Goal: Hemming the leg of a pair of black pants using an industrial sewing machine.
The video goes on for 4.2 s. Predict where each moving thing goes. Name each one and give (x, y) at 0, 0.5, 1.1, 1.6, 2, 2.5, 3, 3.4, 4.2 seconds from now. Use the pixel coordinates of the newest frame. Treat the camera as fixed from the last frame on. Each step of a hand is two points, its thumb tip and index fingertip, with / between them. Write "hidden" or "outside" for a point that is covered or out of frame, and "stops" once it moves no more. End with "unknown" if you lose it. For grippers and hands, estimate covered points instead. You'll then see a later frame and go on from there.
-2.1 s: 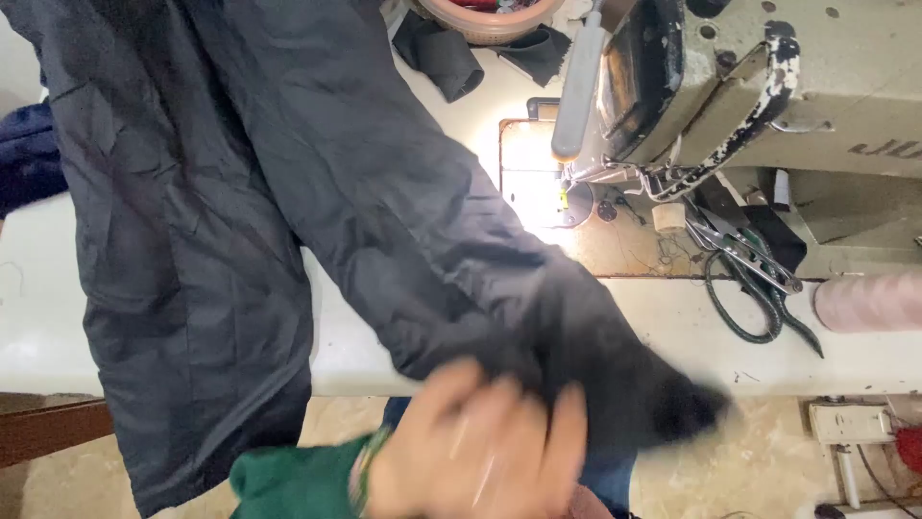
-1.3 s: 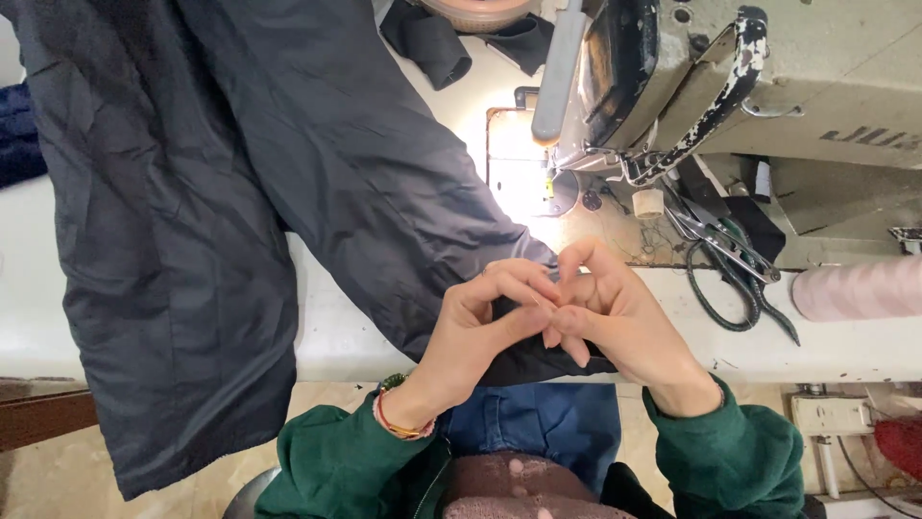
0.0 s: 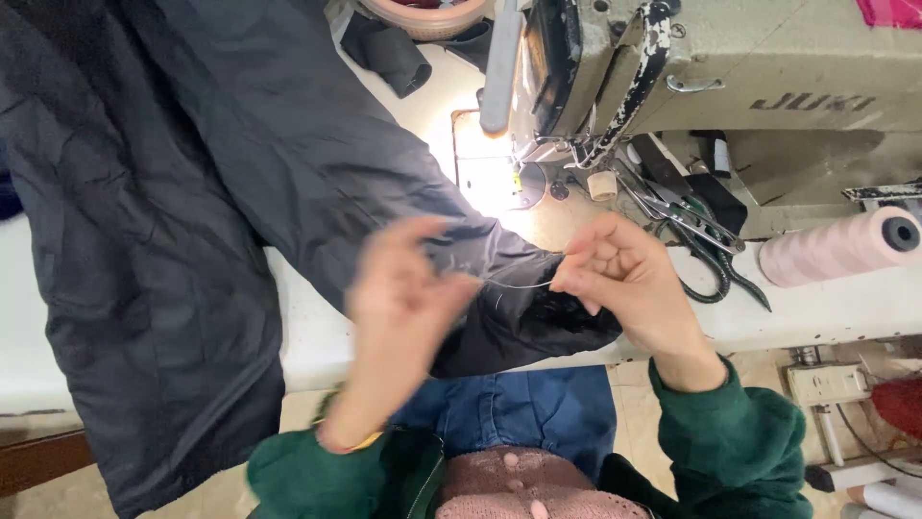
black pants: (245, 195) (247, 199) (254, 211) stops
hand needle with white thread: (519, 283) (510, 261) (527, 273) (530, 275) (547, 299) (546, 304) (537, 297) (533, 297) (453, 272)
left hand: (445, 278)/(420, 271) (501, 267)/(507, 260) (509, 279)/(515, 273) (507, 281)/(511, 277) (529, 307)/(534, 314) (531, 315)/(537, 318) (523, 310)/(529, 308) (513, 296)/(518, 297) (379, 258)/(409, 243)
right hand: (562, 271)/(572, 255) (528, 309)/(516, 292) (548, 271)/(555, 255) (550, 270)/(553, 271) (602, 288)/(586, 300) (548, 283)/(547, 281) (547, 289)/(566, 303) (546, 301)/(576, 315) (626, 282)/(674, 290)

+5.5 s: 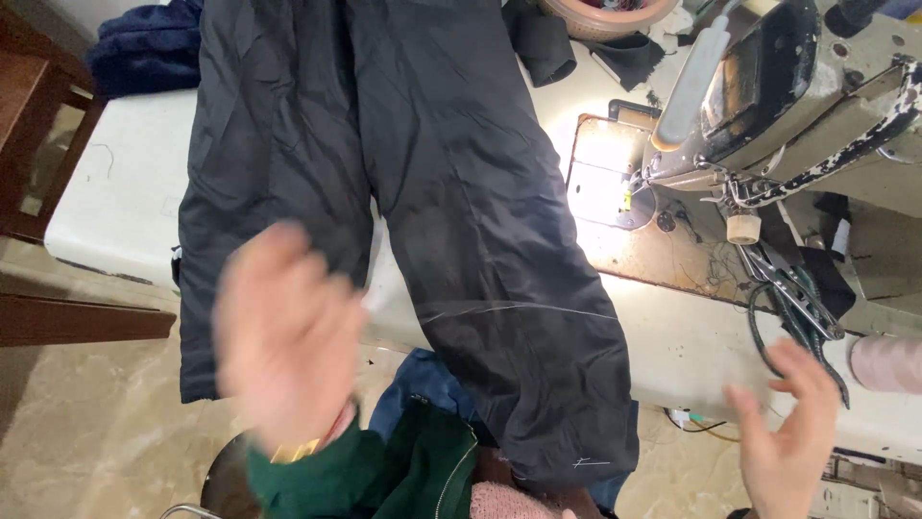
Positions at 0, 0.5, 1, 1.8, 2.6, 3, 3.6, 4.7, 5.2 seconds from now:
black pants: (389, 195) (345, 209) (282, 156) (347, 150) (434, 124) (423, 101) (430, 116) (438, 98) (423, 105)
right hand: (722, 396)/(755, 362) (615, 358)/(568, 321) (313, 145)/(281, 122) (556, 305)/(546, 312) (563, 355)/(610, 336) (584, 267)/(607, 227) (643, 311)/(640, 298) (655, 266)/(657, 275) (635, 260)/(652, 238)

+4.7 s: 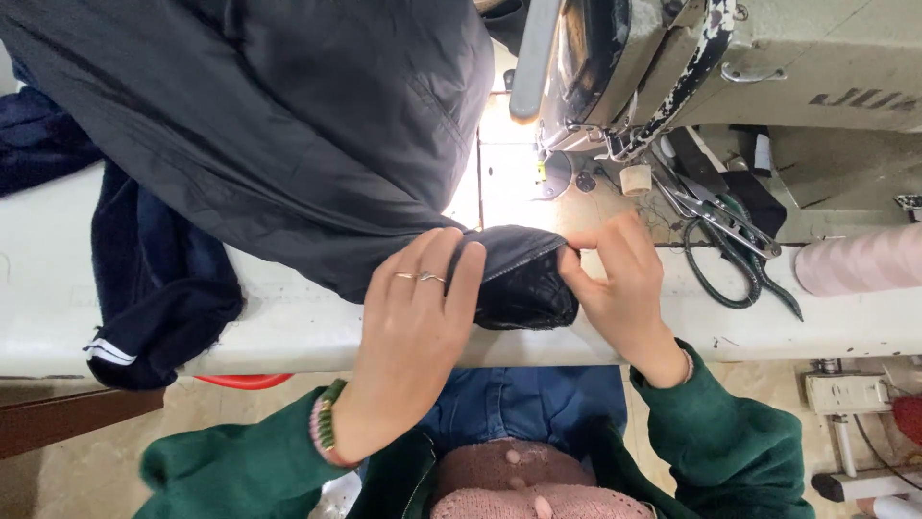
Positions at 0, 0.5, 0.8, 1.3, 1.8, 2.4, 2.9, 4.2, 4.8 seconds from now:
black pants: (295, 130) (291, 138) (302, 132) (299, 134) (299, 147) (300, 147) (297, 146) (300, 157) (305, 156)
left hand: (455, 260)/(475, 248) (466, 213)/(472, 200) (449, 181)/(457, 176) (460, 181)/(459, 172) (416, 306)/(404, 287) (467, 284)/(474, 239) (476, 302)/(502, 266) (429, 268)/(454, 244) (476, 276)/(453, 295)
right hand: (571, 241)/(575, 250) (550, 240)/(561, 214) (551, 260)/(539, 258) (543, 276)/(537, 277) (519, 320)/(509, 301) (517, 285)/(527, 271) (563, 291)/(539, 261) (503, 287)/(484, 274) (503, 257)/(501, 275)

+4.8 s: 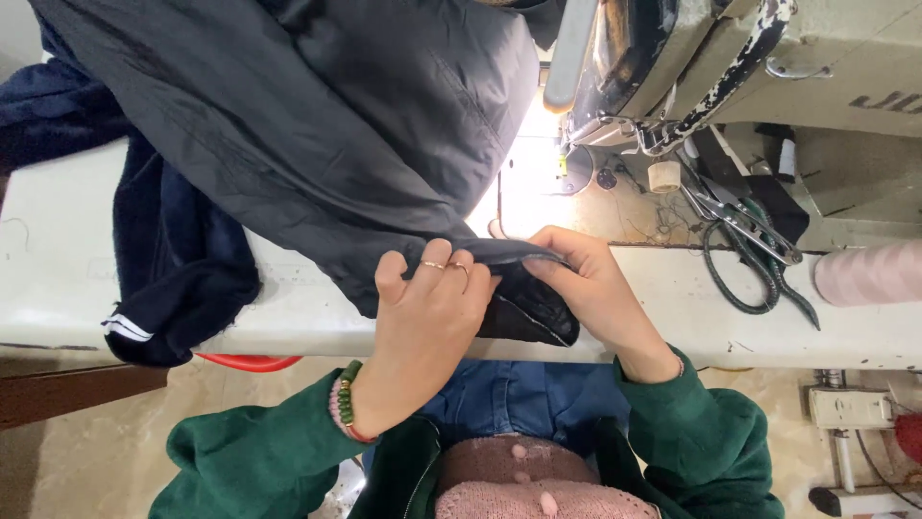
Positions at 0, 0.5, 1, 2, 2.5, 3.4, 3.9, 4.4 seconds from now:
left hand: (497, 266)/(473, 285) (498, 264)/(482, 260) (503, 271)/(479, 267) (472, 271)/(460, 316) (432, 274)/(458, 268) (486, 277)/(491, 250) (478, 256)/(495, 265) (498, 253)/(493, 271)
right hand: (524, 249)/(520, 267) (525, 249)/(514, 265) (524, 249)/(515, 268) (515, 277)/(510, 273) (520, 290)/(542, 302) (525, 262)/(514, 255) (516, 277)/(513, 263) (524, 259)/(526, 243)

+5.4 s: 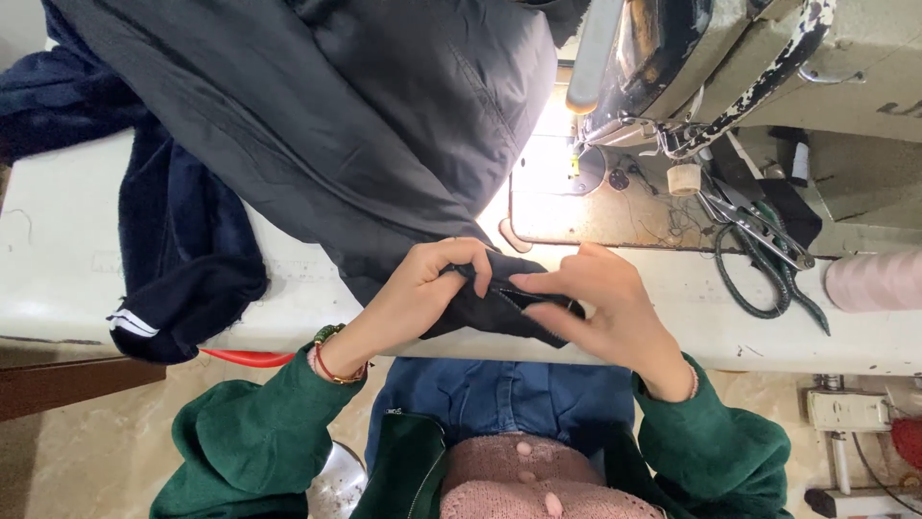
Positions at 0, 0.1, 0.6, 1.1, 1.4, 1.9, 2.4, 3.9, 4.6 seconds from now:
black pants: (346, 137) (348, 138) (353, 130) (361, 145) (358, 149) (358, 146) (356, 146) (364, 149) (366, 150)
hand needle with white thread: hidden hidden hidden hidden hidden (523, 287) hidden (509, 274) (504, 276)
left hand: (459, 271)/(483, 297) (460, 272)/(485, 302) (453, 294)/(432, 296) (509, 276)/(497, 286) (505, 289)/(504, 283) (498, 276)/(514, 263) (485, 294)/(502, 276) (485, 274)/(487, 267) (474, 280)/(480, 264)
right hand: (528, 292)/(519, 280) (543, 273)/(532, 263) (532, 270)/(543, 283) (521, 281)/(523, 274) (524, 277)/(527, 260) (545, 294)/(533, 287) (535, 333)/(517, 334) (528, 285)/(518, 283) (514, 275)/(510, 273)

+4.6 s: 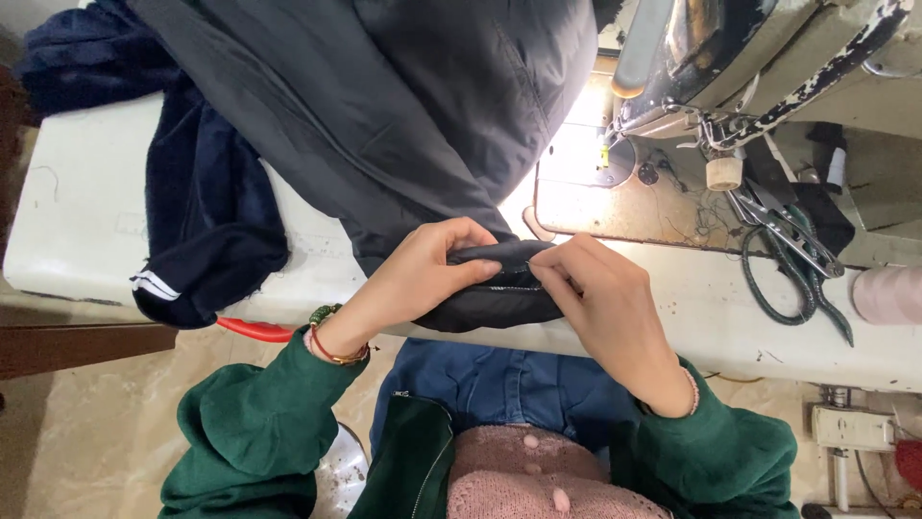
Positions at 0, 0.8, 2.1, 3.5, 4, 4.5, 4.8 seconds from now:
hand needle with white thread: (527, 267) (533, 294) (553, 306) (752, 304) hidden hidden hidden
left hand: (496, 268)/(503, 253) (503, 270)/(523, 266) (519, 285)/(529, 282) (514, 276)/(531, 291) (515, 276)/(533, 291) (515, 273)/(527, 290) (509, 271)/(507, 280)
right hand: (538, 267)/(533, 264) (527, 309)/(544, 270) (556, 284)/(556, 283) (841, 293)/(861, 279) unknown

